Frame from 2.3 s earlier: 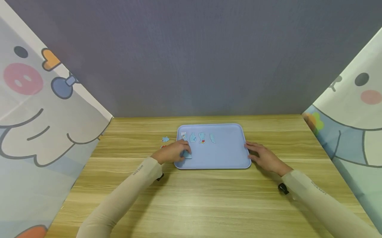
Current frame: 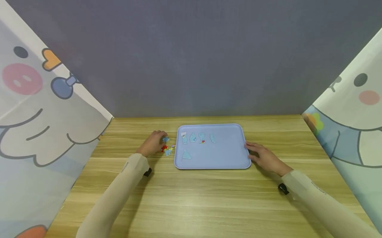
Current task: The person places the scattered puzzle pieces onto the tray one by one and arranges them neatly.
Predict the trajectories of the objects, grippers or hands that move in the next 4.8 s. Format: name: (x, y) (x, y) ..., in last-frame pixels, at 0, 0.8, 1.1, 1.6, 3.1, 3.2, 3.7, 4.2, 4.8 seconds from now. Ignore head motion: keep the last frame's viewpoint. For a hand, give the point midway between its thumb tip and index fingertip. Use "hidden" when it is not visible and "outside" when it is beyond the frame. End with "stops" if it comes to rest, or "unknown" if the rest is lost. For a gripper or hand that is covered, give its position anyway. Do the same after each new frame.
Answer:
light blue irregular puzzle piece: (166, 139) (166, 139) (167, 138) (173, 138) (196, 153) stops
left hand: (164, 142) (164, 142) (165, 140) (172, 141) (195, 156) (195, 157) (194, 156) (184, 149) (168, 150)

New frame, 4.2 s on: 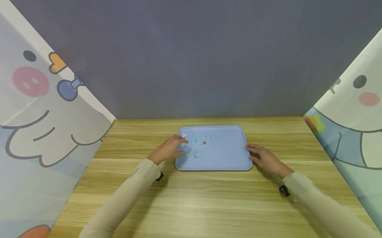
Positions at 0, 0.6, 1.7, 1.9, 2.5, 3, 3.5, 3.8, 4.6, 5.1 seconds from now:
red and yellow puzzle piece: (166, 150) (166, 150) (166, 149) (166, 149) (167, 144) (177, 144) (186, 147) (193, 149) (210, 155) (212, 156)
left hand: (185, 150) (170, 151) (166, 152) (166, 152) (168, 148) (177, 148) (186, 151) (194, 154) (211, 160) (215, 160)

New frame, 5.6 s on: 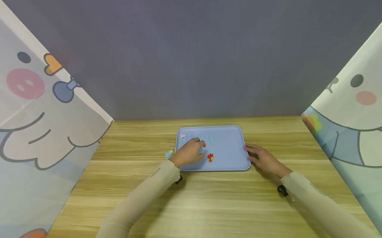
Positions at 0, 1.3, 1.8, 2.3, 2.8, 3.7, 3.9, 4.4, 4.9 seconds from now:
blue and yellow elongated puzzle piece: (169, 153) (169, 153) (169, 152) (168, 152) (166, 148) (182, 141) (190, 141) (212, 149) (225, 154)
left hand: (205, 154) (166, 153) (169, 155) (168, 155) (165, 152) (181, 144) (188, 145) (212, 154) (222, 163)

